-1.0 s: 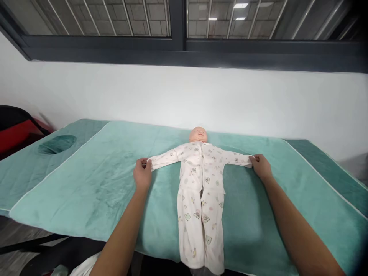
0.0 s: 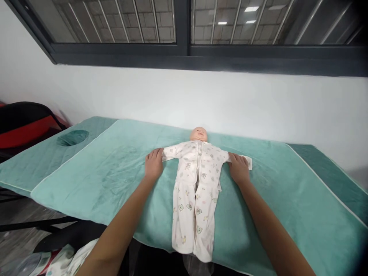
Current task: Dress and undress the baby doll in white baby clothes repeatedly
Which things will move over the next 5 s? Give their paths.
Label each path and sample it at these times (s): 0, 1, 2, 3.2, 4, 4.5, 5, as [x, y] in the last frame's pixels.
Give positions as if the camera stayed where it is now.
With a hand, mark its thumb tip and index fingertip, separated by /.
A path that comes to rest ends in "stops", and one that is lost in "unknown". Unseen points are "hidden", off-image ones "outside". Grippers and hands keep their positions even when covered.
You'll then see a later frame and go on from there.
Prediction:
white printed baby pants: [194, 217] [194, 217] [195, 215] [192, 207] stops
left hand: [161, 157]/[163, 149] [193, 190]/[198, 190] [186, 251]/[196, 248] [197, 140]/[196, 142] [200, 138]/[201, 139] [200, 136]/[199, 141] [199, 138]/[200, 138]
right hand: [231, 161]/[228, 153] [211, 189]/[211, 184] [213, 257]/[205, 250] [203, 140]/[204, 147] [202, 141]/[202, 141] [200, 144]/[197, 142] [201, 144]/[202, 143]

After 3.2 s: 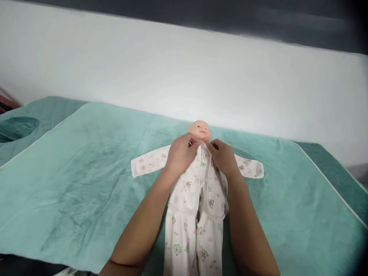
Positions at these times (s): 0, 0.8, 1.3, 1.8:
left hand: [200, 144]/[199, 147] [206, 142]/[207, 143] [206, 140]/[204, 146] [205, 141]/[204, 140]
right hand: [208, 143]/[209, 152] [208, 146]/[207, 145] [205, 151]/[201, 148] [206, 150]/[207, 148]

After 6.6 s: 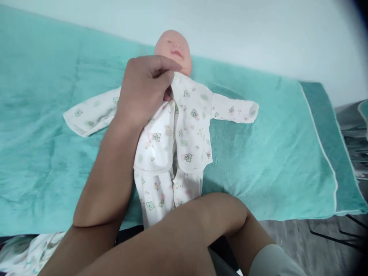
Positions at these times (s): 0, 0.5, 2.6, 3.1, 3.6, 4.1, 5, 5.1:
white printed baby shirt: [175, 123] [173, 130] hidden hidden [173, 128] [171, 131] [169, 129] [168, 130]

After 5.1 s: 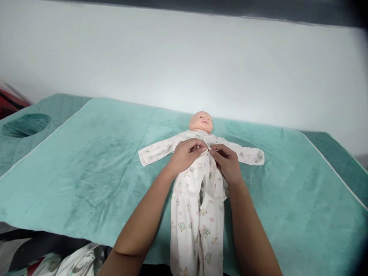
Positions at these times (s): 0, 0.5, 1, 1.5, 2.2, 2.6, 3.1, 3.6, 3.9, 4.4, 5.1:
left hand: [206, 149]/[206, 151] [206, 148]/[206, 150] [206, 148]/[206, 150] [207, 150]/[205, 151] [204, 151]/[202, 151] [203, 171]/[201, 172] [207, 169]/[207, 169] [208, 169]/[205, 167] [207, 169]/[206, 167] [207, 168]/[205, 166] [208, 167]/[203, 166]
right hand: [211, 151]/[211, 151] [213, 150]/[210, 153] [212, 151]/[210, 152] [206, 153]/[209, 150] [207, 156]/[210, 156] [208, 174]/[215, 180] [208, 169]/[210, 173] [210, 167]/[211, 171] [209, 167]/[210, 171] [209, 168]/[209, 171] [202, 172]/[211, 170]

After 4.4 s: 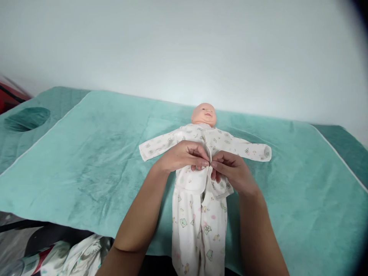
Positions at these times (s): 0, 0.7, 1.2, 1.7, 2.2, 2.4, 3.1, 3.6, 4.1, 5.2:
white printed baby shirt: [204, 157] [203, 157] [202, 156] [203, 156] [203, 156] [202, 156] [202, 156] [202, 156] [202, 156] [208, 167]
left hand: [210, 164]/[208, 162] [211, 163]/[205, 162] [208, 161]/[206, 161] [204, 164]/[206, 155] [207, 160]/[205, 155] [208, 159]/[207, 157] [209, 160]/[206, 157] [208, 159]/[209, 156] [202, 168]/[201, 174] [182, 193]/[184, 193]
right hand: [212, 163]/[211, 167] [204, 168]/[213, 166] [205, 164]/[213, 164] [208, 165]/[213, 161] [209, 163]/[213, 162] [209, 163]/[212, 162] [210, 162]/[211, 162] [209, 160]/[212, 159] [214, 169]/[216, 167] [228, 208]/[226, 207]

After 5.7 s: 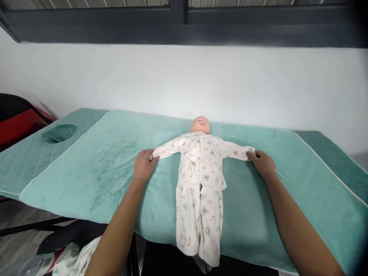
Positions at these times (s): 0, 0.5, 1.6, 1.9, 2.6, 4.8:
baby doll: [201, 156] [201, 156] [201, 156] [201, 156] [205, 151] [211, 157]
white printed baby shirt: [201, 159] [201, 158] [202, 160] [202, 160] [207, 154] [211, 159]
white printed baby pants: [199, 221] [199, 221] [202, 220] [200, 219] [205, 210] [215, 222]
left hand: [157, 156]/[154, 151] [146, 158]/[147, 149] [187, 259]/[198, 250] [181, 267]/[188, 254] [195, 157]/[192, 149] [208, 208]/[212, 196]
right hand: [249, 152]/[254, 158] [255, 153]/[260, 151] [223, 268]/outside [219, 264]/[228, 274] [226, 169]/[221, 156] unknown

